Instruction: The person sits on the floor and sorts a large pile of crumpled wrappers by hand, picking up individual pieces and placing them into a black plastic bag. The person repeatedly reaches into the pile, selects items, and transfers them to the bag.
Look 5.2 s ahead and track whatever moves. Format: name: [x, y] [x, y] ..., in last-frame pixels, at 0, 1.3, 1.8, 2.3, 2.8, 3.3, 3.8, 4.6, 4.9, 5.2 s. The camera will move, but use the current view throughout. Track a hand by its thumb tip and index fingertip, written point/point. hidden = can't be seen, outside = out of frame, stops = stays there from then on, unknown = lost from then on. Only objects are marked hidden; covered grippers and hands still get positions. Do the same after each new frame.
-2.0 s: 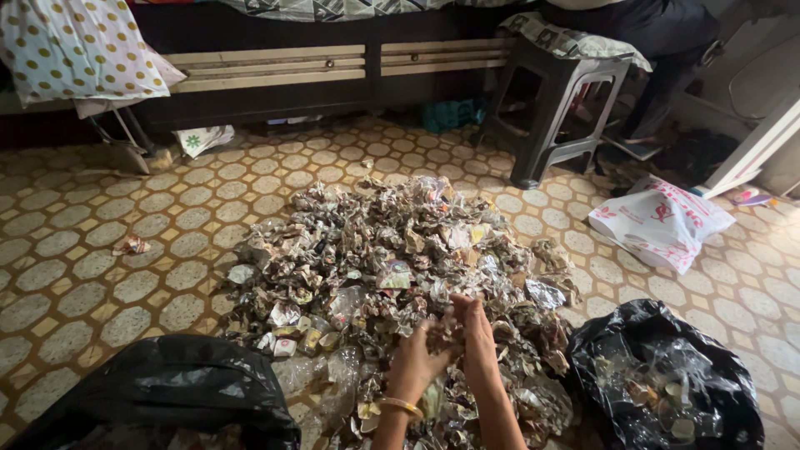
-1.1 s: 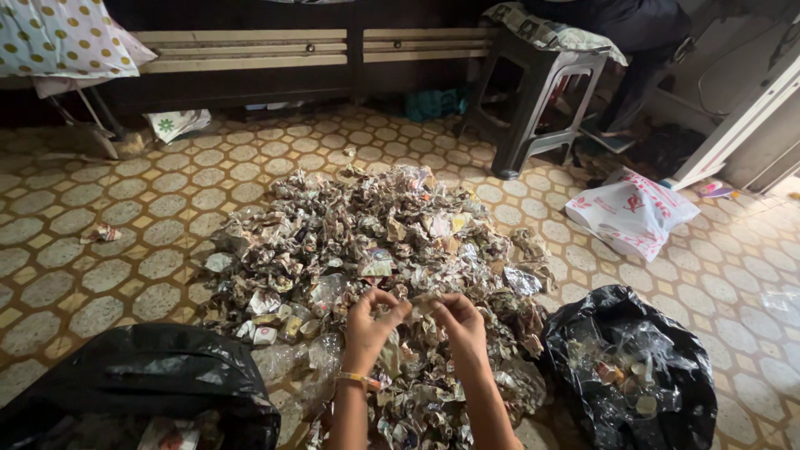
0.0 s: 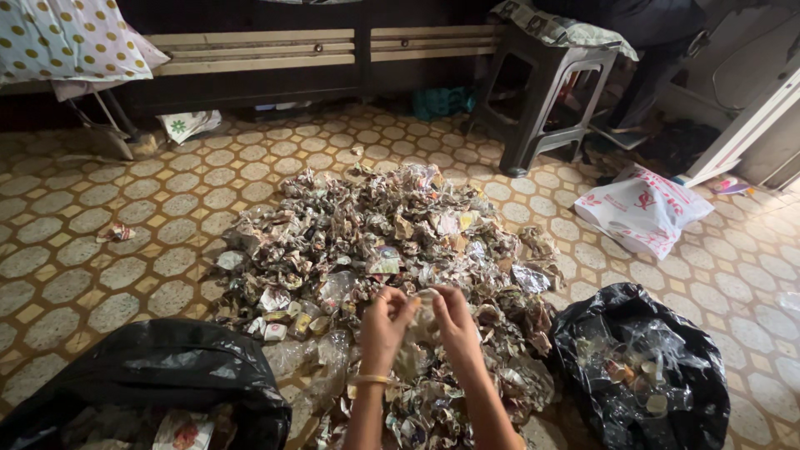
black plastic bag: [150, 390] outside [127, 390] [149, 387] stops
cream paper scrap: [422, 318] [253, 409] hidden hidden hidden hidden hidden hidden hidden hidden
pink and yellow printed newspaper piece: [385, 261] [385, 261] [385, 261] [385, 261] [391, 251] [390, 248] [414, 304] [454, 324] [431, 323] [427, 339]
left hand: [415, 302]/[409, 306] [231, 379]/[227, 381] [210, 357]/[174, 357] [328, 294]/[312, 295] [403, 273]/[398, 263] [390, 262]/[383, 258] [400, 307]/[402, 306] [437, 318]/[432, 300] [390, 327]/[401, 335] [388, 341]/[378, 322]
right hand: [439, 299]/[432, 293] [271, 370]/[287, 339] [279, 373]/[296, 341] [353, 307]/[353, 294] [448, 295]/[448, 288] [441, 315]/[440, 310] [431, 303]/[427, 296] [469, 339]/[483, 301] [476, 323]/[460, 311] [469, 331]/[459, 318]

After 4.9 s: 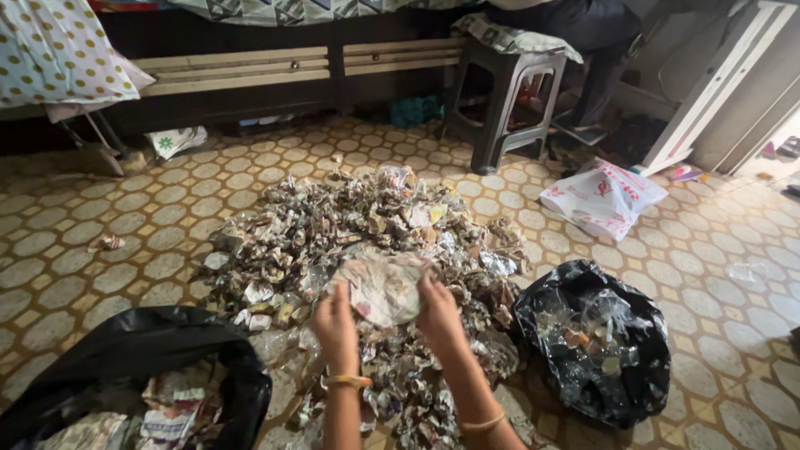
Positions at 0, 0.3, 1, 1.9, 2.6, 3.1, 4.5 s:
pink and yellow printed newspaper piece: [384, 286] [380, 299] [413, 285] [414, 276] [432, 317] [311, 301] [155, 363]
left hand: [348, 289]/[359, 298] [342, 295]/[336, 284] [374, 292]/[378, 283] [350, 293]/[361, 292] [379, 295]/[359, 283] [273, 307]/[277, 304] [308, 307]/[271, 301]
right hand: [422, 283]/[411, 277] [420, 294]/[412, 284] [447, 281]/[435, 278] [486, 277]/[470, 271] [475, 281]/[462, 273] [471, 259]/[463, 262] [516, 275]/[504, 277]

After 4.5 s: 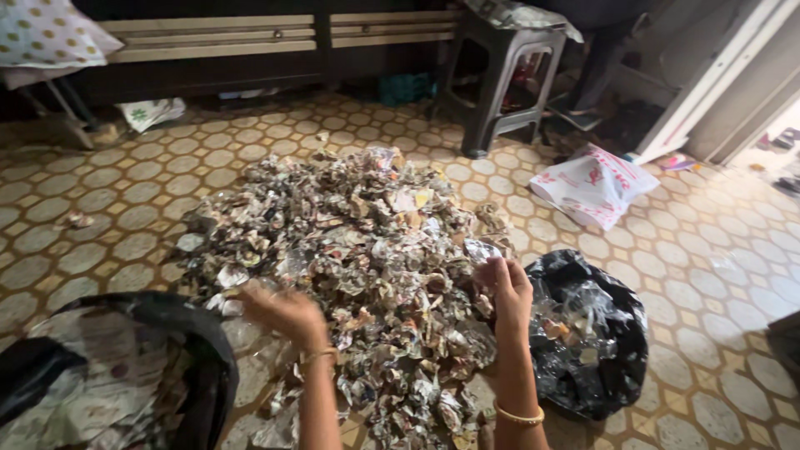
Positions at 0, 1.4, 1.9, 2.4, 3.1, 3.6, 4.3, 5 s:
black and white newspaper scrap: hidden [437, 270] [427, 270] [419, 278] [450, 276] [329, 283] [113, 409] hidden
left hand: [284, 292]/[244, 287] [419, 276]/[419, 273] [418, 275]/[413, 283] [406, 270]/[405, 277] [440, 287]/[434, 270] [310, 270]/[311, 273] [151, 393]/[113, 407] [196, 359]/[168, 354]
right hand: [501, 262]/[489, 263] [454, 272]/[453, 268] [432, 280]/[436, 273] [474, 270]/[471, 262] [463, 273]/[461, 276] [481, 265]/[477, 267] [394, 272]/[398, 275] [456, 268]/[454, 272]

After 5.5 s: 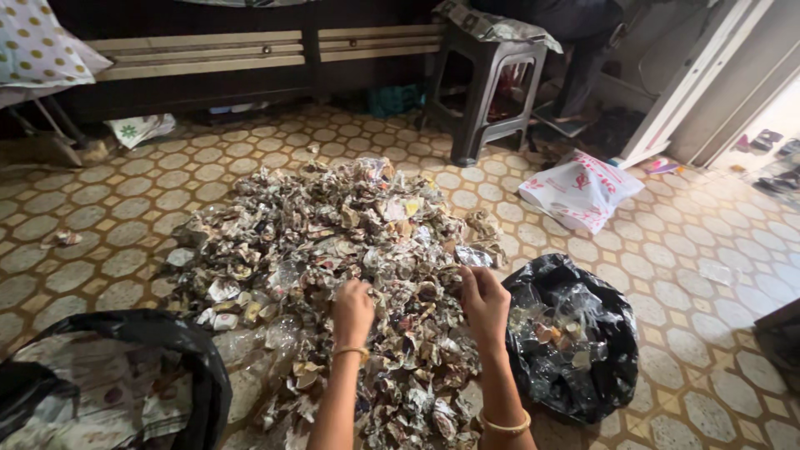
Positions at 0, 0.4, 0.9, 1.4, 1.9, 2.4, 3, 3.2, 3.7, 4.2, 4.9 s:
tan stained paper wrapper: hidden hidden [375, 287] [418, 286] [414, 291] [417, 294] [404, 295] [416, 306] [424, 294] [450, 299] [448, 299]
left hand: [365, 292]/[368, 285] [383, 304]/[378, 290] [384, 303]/[380, 290] [412, 294]/[407, 289] [402, 292]/[400, 280] [399, 296]/[404, 287] [383, 278]/[395, 298] [402, 304]/[409, 289] [432, 309]/[429, 313] [425, 313]/[407, 267] [417, 308]/[427, 300]
right hand: [464, 271]/[462, 275] [460, 282]/[458, 286] [453, 286]/[451, 291] [430, 292]/[440, 272] [426, 299]/[429, 284] [432, 286]/[432, 278] [447, 286]/[446, 273] [431, 295]/[434, 286] [428, 291]/[429, 283] [461, 276]/[458, 272] [478, 269]/[477, 276]

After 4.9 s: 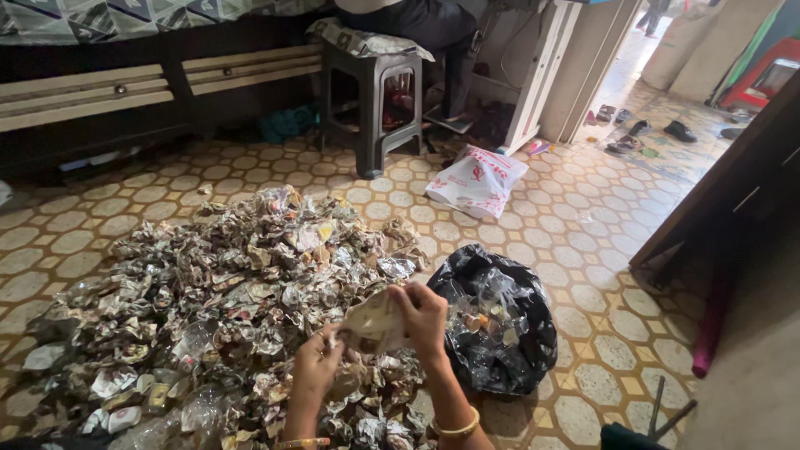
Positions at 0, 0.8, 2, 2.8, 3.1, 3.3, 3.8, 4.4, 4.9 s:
tan stained paper wrapper: [374, 324] [350, 297] [358, 304] [355, 312] [297, 364] [314, 369] [345, 371] [357, 370] [335, 360]
clear plastic film: hidden hidden hidden [362, 343] [393, 302] [389, 307] [380, 336] [392, 337] [407, 299]
left hand: [344, 342]/[354, 331] [321, 313]/[318, 312] [344, 318]/[337, 309] [329, 326]/[330, 321] [291, 319]/[292, 328] [315, 313]/[316, 312] [348, 326]/[356, 339] [365, 331]/[356, 323] [326, 302]/[332, 298]
right hand: [395, 287]/[397, 294] [386, 300]/[387, 278] [373, 310]/[371, 298] [383, 312]/[376, 305] [407, 287]/[400, 291] [405, 285]/[401, 285] [397, 291]/[398, 307] [401, 294]/[407, 306] [429, 268]/[430, 279]

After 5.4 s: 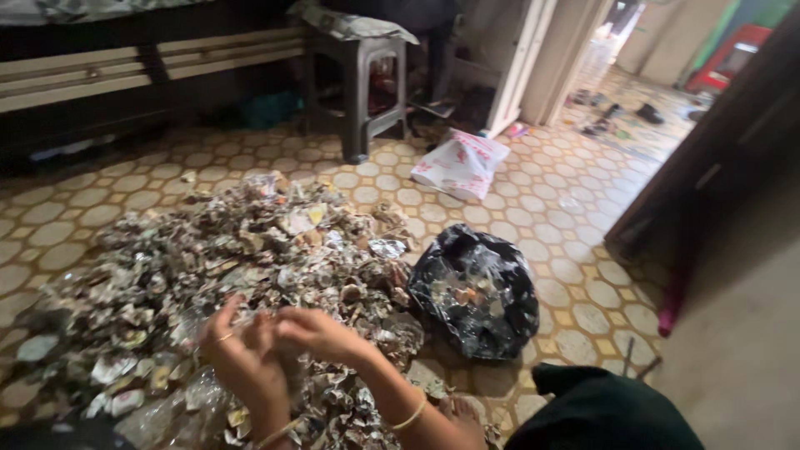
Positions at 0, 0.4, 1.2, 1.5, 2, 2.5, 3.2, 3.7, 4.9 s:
tan stained paper wrapper: [281, 350] [246, 372] outside outside outside hidden hidden hidden hidden
small reddish printed wrapper: hidden hidden hidden hidden hidden [321, 314] [355, 279] [312, 300] [337, 295]
left hand: [267, 314]/[236, 306] [218, 351]/[196, 331] outside outside [148, 379]/[80, 392] [338, 319]/[330, 313] [361, 282]/[347, 274] [302, 302]/[301, 285] [312, 285]/[312, 280]
right hand: [275, 329]/[270, 331] [252, 351]/[249, 328] [275, 306]/[274, 295] [313, 294]/[315, 283] [360, 289]/[362, 278] [378, 286]/[380, 279] [369, 282]/[366, 278] [330, 301]/[325, 296] [356, 286]/[354, 275]

